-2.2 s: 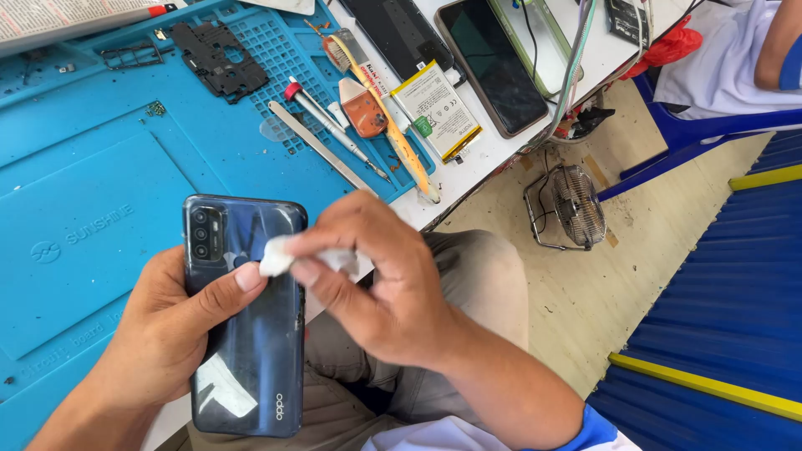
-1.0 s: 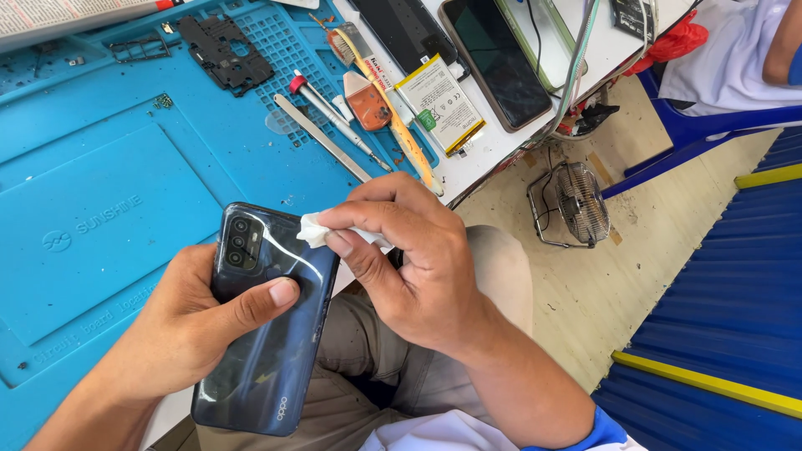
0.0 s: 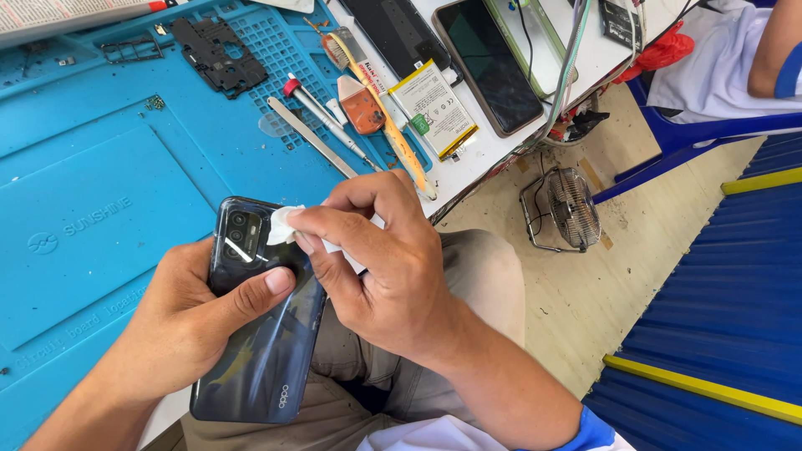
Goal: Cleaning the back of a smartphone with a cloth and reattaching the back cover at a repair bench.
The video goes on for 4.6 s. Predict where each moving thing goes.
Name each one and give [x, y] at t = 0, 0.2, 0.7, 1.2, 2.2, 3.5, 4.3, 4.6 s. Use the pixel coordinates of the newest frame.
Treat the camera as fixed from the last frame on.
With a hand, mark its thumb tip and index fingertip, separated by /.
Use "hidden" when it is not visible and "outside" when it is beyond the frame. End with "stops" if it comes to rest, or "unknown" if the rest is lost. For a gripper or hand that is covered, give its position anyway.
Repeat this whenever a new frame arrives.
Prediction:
dark blue OPPO smartphone: [261, 311] [260, 307] [257, 301] [263, 306] [265, 302] [262, 316] [195, 179] [70, 165]
small white cleaning cloth: [293, 228] [301, 231] [302, 269] [309, 233] [293, 266] [321, 229] [355, 165] [263, 234]
left hand: [286, 278]/[262, 291] [279, 267]/[277, 272] [268, 260]/[248, 284] [280, 264]/[259, 286] [265, 261]/[254, 284] [277, 272]/[262, 287] outside/[199, 145] [162, 215]/[207, 161]
right hand: [306, 229]/[294, 215] [316, 237]/[306, 219] [311, 278]/[302, 257] [318, 234]/[305, 219] [305, 267]/[292, 253] [325, 232]/[314, 223] [358, 174]/[364, 165] [267, 251]/[277, 240]

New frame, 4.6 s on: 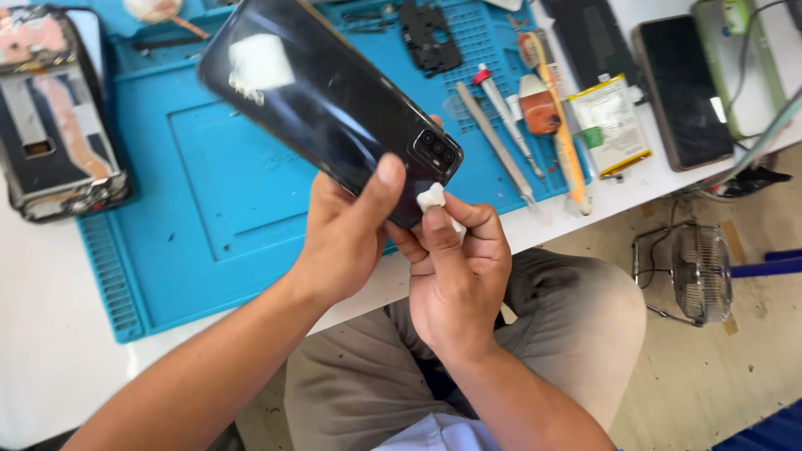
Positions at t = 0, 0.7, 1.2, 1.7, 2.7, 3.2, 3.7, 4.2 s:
dark blue OPPO smartphone: [331, 108] [332, 123] [336, 121] [338, 132] [352, 117] [345, 115] [363, 127] [373, 123]
small white cleaning cloth: [436, 203] [367, 232] [362, 225] [436, 177] [395, 228] [379, 230] [425, 229] [468, 239]
left hand: [395, 163]/[425, 128] [369, 135]/[377, 143] [372, 143]/[379, 151] [370, 142]/[376, 153] [387, 162]/[395, 174] [386, 155]/[393, 169] [394, 163]/[398, 171] [423, 189]/[410, 195]
right hand: [437, 218]/[444, 212] [365, 240]/[363, 231] [372, 229]/[363, 225] [441, 183]/[448, 177] [410, 237]/[401, 232] [394, 234]/[379, 235] [433, 232]/[430, 225] [472, 247]/[476, 235]

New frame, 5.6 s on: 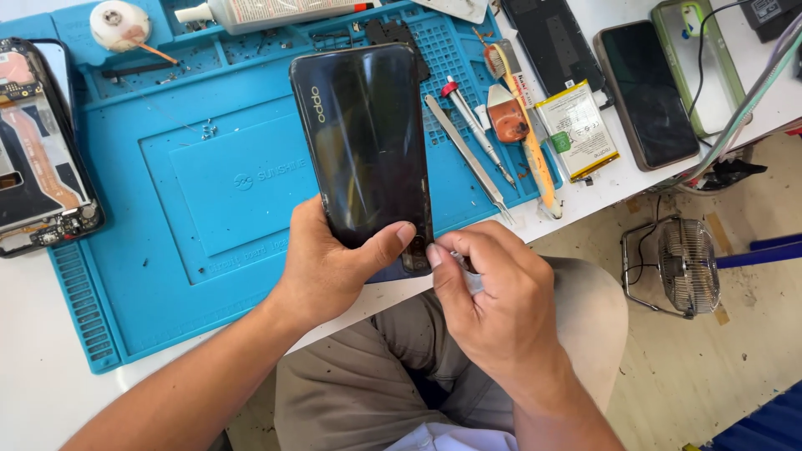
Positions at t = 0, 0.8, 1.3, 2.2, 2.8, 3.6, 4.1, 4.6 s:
dark blue OPPO smartphone: [363, 160] [357, 159] [352, 156] [347, 156] [339, 153] [336, 151] [345, 158] [352, 156]
small white cleaning cloth: [459, 257] [465, 286] [468, 302] [429, 249] [392, 248] [392, 250] [405, 260] [448, 257]
left hand: [408, 225]/[384, 227] [403, 218]/[388, 216] [391, 205]/[382, 205] [383, 194]/[375, 205] [383, 194]/[380, 189] [377, 194]/[377, 190] [386, 198]/[377, 200] [398, 219]/[383, 203]
right hand: [440, 247]/[442, 249] [466, 239]/[455, 259] [456, 253]/[461, 280] [438, 256]/[442, 242] [401, 251]/[394, 245] [404, 251]/[395, 248] [417, 260]/[408, 252] [460, 243]/[459, 238]

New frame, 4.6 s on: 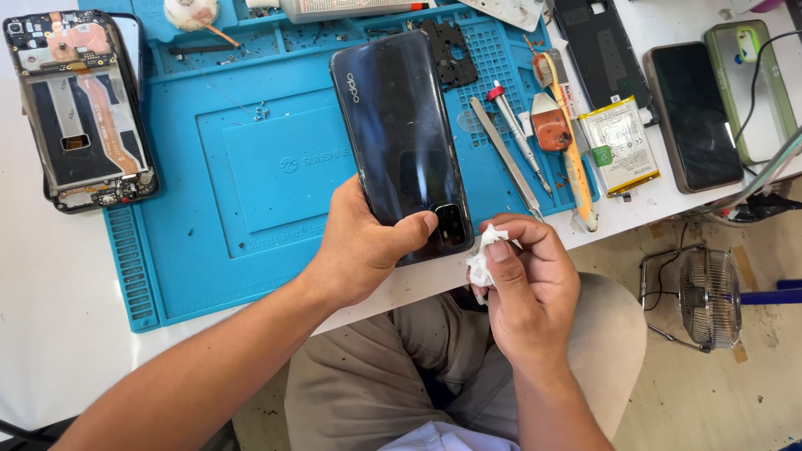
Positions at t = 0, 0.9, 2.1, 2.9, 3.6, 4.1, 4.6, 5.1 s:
dark blue OPPO smartphone: [401, 148] [423, 165] [459, 212] [472, 226] [426, 230] [433, 257] [432, 269] [444, 261]
small white cleaning cloth: [485, 256] [478, 260] [519, 152] [536, 157] [452, 249] [462, 268] [511, 185] [461, 290]
left hand: [439, 214]/[426, 196] [445, 247]/[412, 242] [467, 271]/[447, 260] [465, 277]/[477, 225] [441, 215]/[436, 197] [453, 243]/[448, 222] [452, 256]/[454, 230] [459, 266]/[449, 240]
right hand: [500, 243]/[497, 238] [486, 247]/[482, 250] [531, 150]/[533, 150] [544, 154]/[547, 154] [466, 253]/[460, 242] [477, 270]/[475, 256] [527, 183]/[522, 172] [479, 297]/[477, 281]

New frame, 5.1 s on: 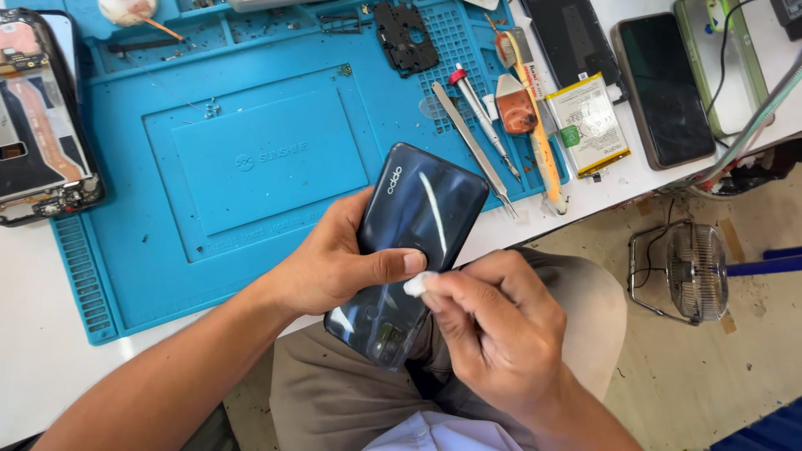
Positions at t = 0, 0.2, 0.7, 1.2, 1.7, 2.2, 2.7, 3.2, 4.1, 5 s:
dark blue OPPO smartphone: [406, 254] [411, 270] [410, 265] [413, 264] [412, 265] [411, 287] [416, 292] [420, 283] [419, 289] [415, 290]
small white cleaning cloth: [417, 284] [466, 243] [464, 232] [441, 272] [435, 282] [502, 247] [452, 220] [460, 222] [434, 201] [465, 210]
left hand: [419, 259]/[411, 232] [430, 277]/[439, 239] [427, 263]/[436, 230] [431, 259]/[418, 247] [431, 259]/[421, 248] [432, 293]/[437, 269] [435, 301]/[440, 274] [445, 289]/[447, 258] [446, 294]/[437, 271] [433, 295]/[445, 263]
right hand: [436, 291]/[434, 275] [475, 251]/[479, 241] [471, 238]/[473, 228] [448, 278]/[449, 265] [441, 287]/[442, 276] [507, 245]/[506, 241] [460, 221]/[461, 210] [475, 225]/[471, 218] [437, 199]/[440, 197] [465, 206]/[470, 214]

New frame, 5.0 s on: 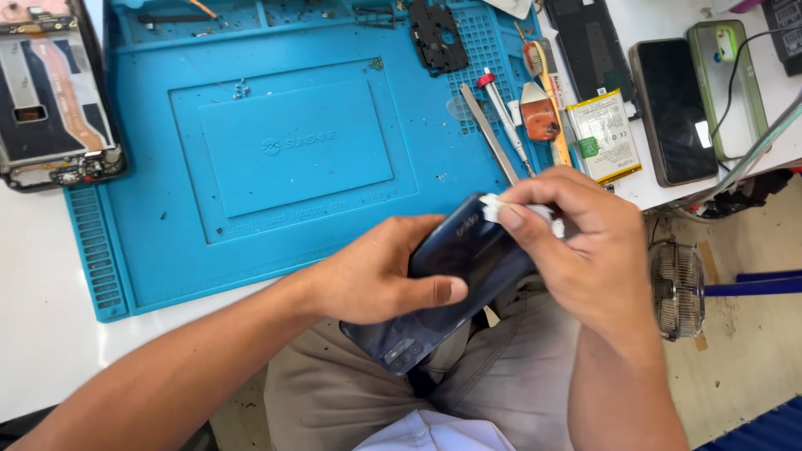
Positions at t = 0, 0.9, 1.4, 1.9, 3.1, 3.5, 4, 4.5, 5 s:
dark blue OPPO smartphone: [441, 284] [421, 265] [492, 139] [437, 171] [394, 163] [382, 156] [380, 157] [397, 163] [387, 154]
small white cleaning cloth: [499, 208] [493, 234] [490, 247] [459, 275] [414, 181] [369, 245] [364, 263] [362, 230] [376, 223]
left hand: [464, 289]/[469, 260] [422, 230]/[450, 201] [375, 104]/[381, 156] [418, 108]/[498, 134] [344, 92]/[436, 116] [326, 87]/[425, 103] [327, 87]/[424, 108] [350, 92]/[448, 122] [331, 86]/[431, 106]
right hand: [501, 204]/[502, 213] [501, 204]/[483, 196] [495, 222]/[494, 227] [464, 256]/[454, 252] [417, 216]/[406, 196] [388, 247]/[375, 245] [382, 257]/[368, 257] [382, 226]/[372, 227] [400, 225]/[382, 218]

